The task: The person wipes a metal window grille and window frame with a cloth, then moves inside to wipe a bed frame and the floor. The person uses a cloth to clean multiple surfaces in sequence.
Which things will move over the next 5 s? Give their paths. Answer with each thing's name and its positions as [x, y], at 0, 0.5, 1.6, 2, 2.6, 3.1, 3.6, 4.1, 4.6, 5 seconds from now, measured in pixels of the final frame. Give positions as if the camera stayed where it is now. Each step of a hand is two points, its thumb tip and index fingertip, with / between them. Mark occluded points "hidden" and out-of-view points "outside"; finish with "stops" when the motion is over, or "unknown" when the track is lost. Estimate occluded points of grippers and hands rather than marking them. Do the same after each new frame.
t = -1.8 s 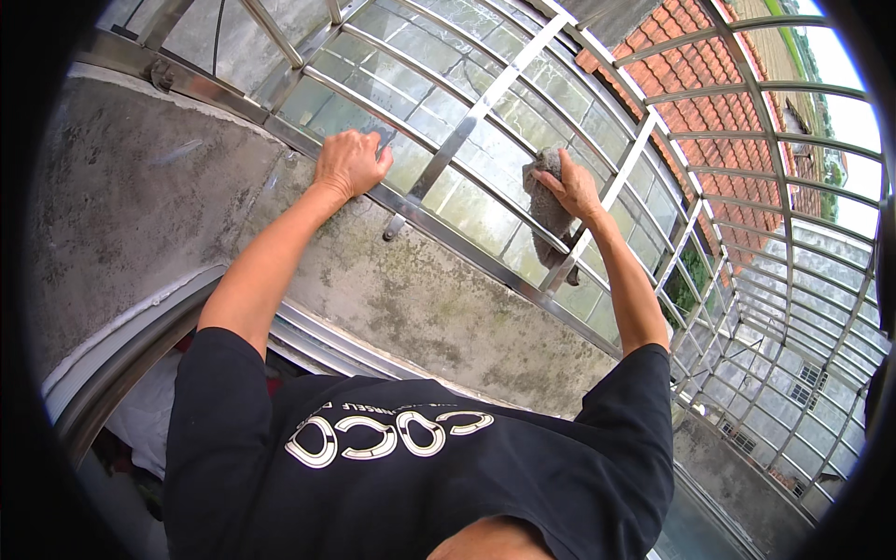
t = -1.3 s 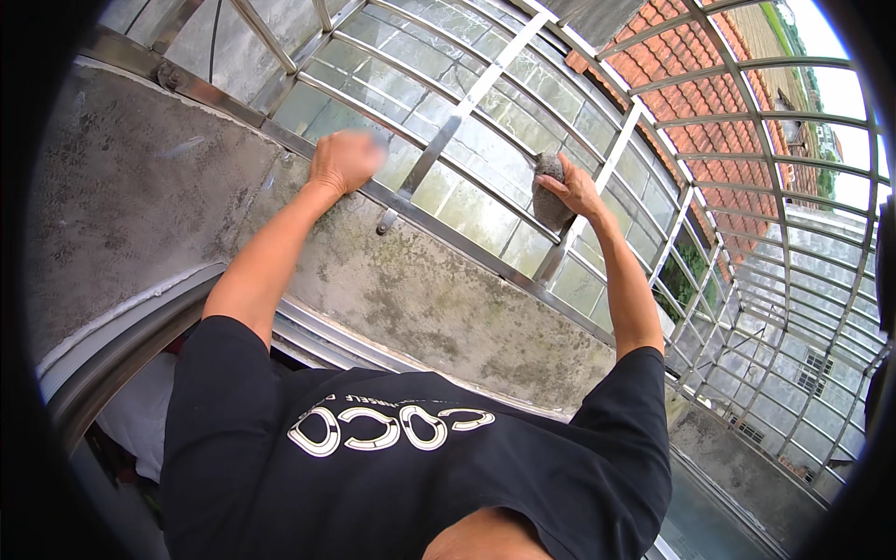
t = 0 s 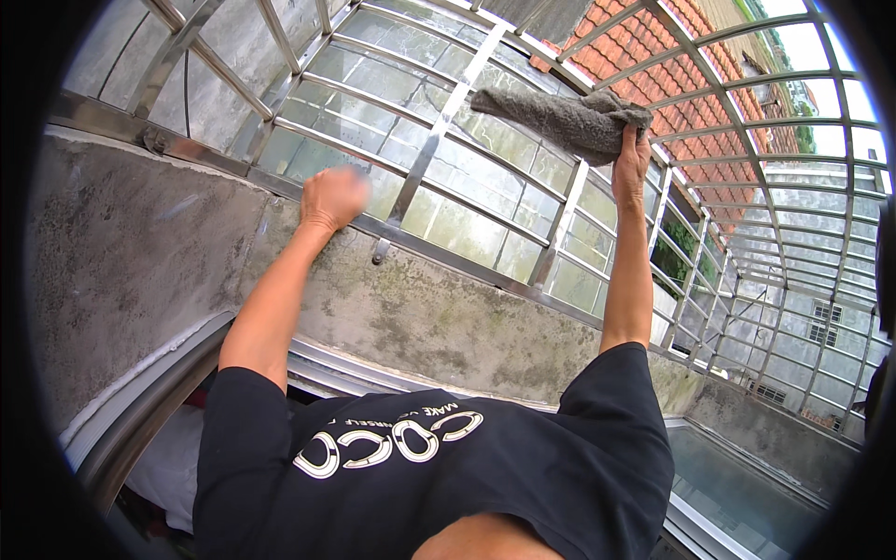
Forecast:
gray cleaning cloth: [574, 123] [557, 142] [521, 138] [545, 149] [616, 104] [504, 79] [554, 116] [556, 116] [503, 81] [574, 78]
right hand: [629, 124]/[617, 114] [553, 151]/[554, 126] [506, 132]/[525, 123] [533, 146]/[545, 132] [626, 101]/[625, 90] [498, 82]/[517, 76] [546, 112]/[562, 106] [548, 110]/[561, 104] [504, 81]/[515, 72] [611, 64]/[596, 57]

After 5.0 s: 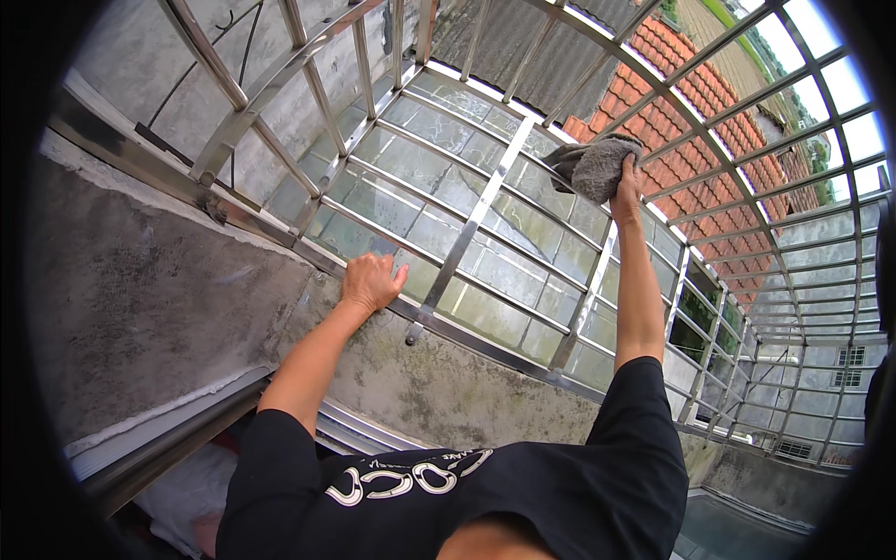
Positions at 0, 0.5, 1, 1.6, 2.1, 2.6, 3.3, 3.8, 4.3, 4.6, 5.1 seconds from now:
gray cleaning cloth: [594, 168] [480, 142] [477, 137] [423, 117] [423, 117] [442, 130] [442, 166] [380, 137] [437, 169] [379, 140] [444, 196]
right hand: [627, 152]/[614, 146] [473, 135]/[484, 125] [459, 139]/[478, 129] [417, 108]/[425, 105] [406, 111]/[423, 100] [430, 128]/[448, 119] [447, 177]/[462, 155] [388, 142]/[395, 130] [442, 182]/[459, 163] [379, 147]/[393, 128] [450, 216]/[460, 189]

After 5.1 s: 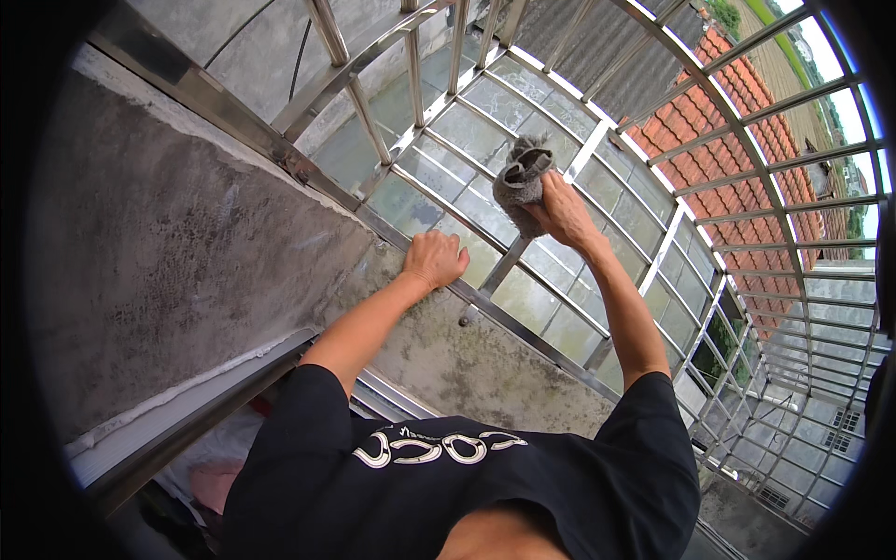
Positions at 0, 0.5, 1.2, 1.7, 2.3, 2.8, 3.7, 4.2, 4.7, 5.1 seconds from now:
gray cleaning cloth: [522, 185] [431, 142] [434, 142] [480, 231] [395, 169] [461, 215] [480, 214] [384, 366] outside hidden
left hand: [466, 250]/[449, 251] [470, 256]/[452, 256] [468, 252]/[452, 249] [458, 235]/[450, 225] [431, 215]/[410, 190] [353, 398]/[351, 388] [263, 438]/[260, 430] [308, 463]/[310, 458] [302, 424]/[306, 415] [270, 402]/[276, 400]
right hand: [525, 205]/[539, 181] [428, 147]/[447, 134] [433, 143]/[452, 129] [480, 249]/[492, 233] [398, 183]/[405, 175] [468, 230]/[483, 214] [498, 213]/[499, 203] [371, 357]/[374, 314] unknown

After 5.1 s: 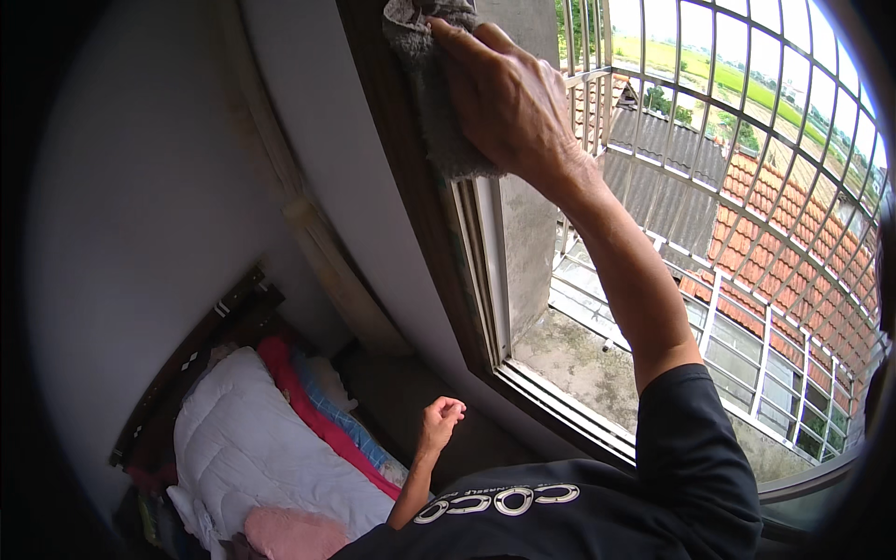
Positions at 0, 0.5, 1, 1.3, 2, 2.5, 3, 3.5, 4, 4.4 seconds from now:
gray cleaning cloth: [437, 98] [494, 339] [541, 299] [470, 254] [489, 377] [543, 112] hidden hidden outside [474, 247]
left hand: [459, 404]/[462, 406] [491, 416]/[492, 418] [457, 465]/[454, 464] [451, 470]/[449, 469] [413, 481]/[410, 478] [438, 345]/[411, 320] [496, 288]/[446, 261] [495, 295]/[441, 263] [490, 295]/[433, 268] [464, 315]/[414, 267]
right hand: [453, 60]/[439, 24] [500, 336]/[481, 311] [544, 292]/[553, 274] [473, 242]/[469, 210] [492, 384]/[491, 372] [557, 86]/[543, 58] unknown

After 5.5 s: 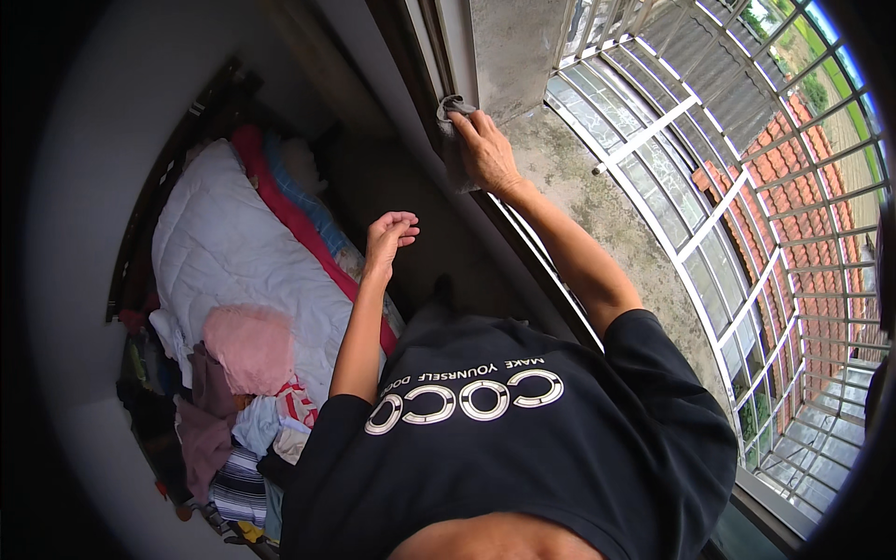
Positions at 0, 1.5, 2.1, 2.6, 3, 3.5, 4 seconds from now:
gray cleaning cloth: [456, 143] [512, 203] [563, 297] [531, 259] [511, 280] [432, 252] [366, 214]
left hand: [404, 222]/[411, 220] [427, 275]/[426, 255] [547, 277]/[584, 254] [519, 226]/[536, 223] [498, 258]/[516, 239] [433, 246]/[426, 222] [347, 212]/[350, 200]
right hand: [466, 142]/[452, 112] [504, 176]/[513, 175] [594, 304]/[609, 286] [682, 428]/[688, 428] [684, 430]/[685, 428] [448, 267]/[455, 247] [388, 177]/[385, 182]

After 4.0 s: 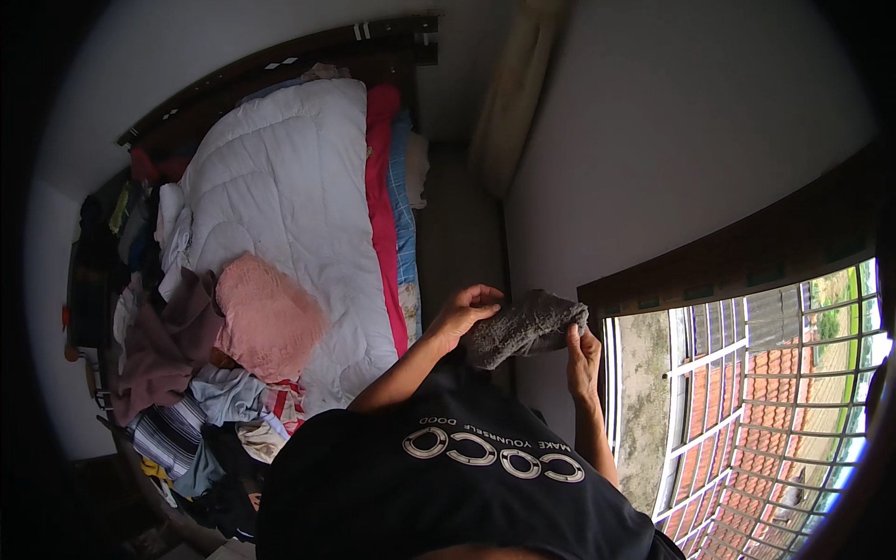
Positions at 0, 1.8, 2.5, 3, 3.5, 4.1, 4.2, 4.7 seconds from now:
gray cleaning cloth: [521, 328] [508, 229] [491, 105] [439, 18] [384, 34] [413, 30] [411, 27] [349, 46]
left hand: [499, 307]/[502, 294] [529, 242]/[517, 210] [405, 126]/[394, 115] [356, 107]/[348, 105] [349, 108]/[344, 110] [280, 142]/[270, 156] [278, 138]/[262, 160] [289, 142]/[270, 177]
right hand: [573, 324]/[559, 317] [534, 213]/[506, 214] [486, 93]/[493, 89] [439, 13]/outside [385, 36]/[385, 25] [409, 30]/[405, 24] [392, 32]/[386, 24] [345, 42]/[337, 33]

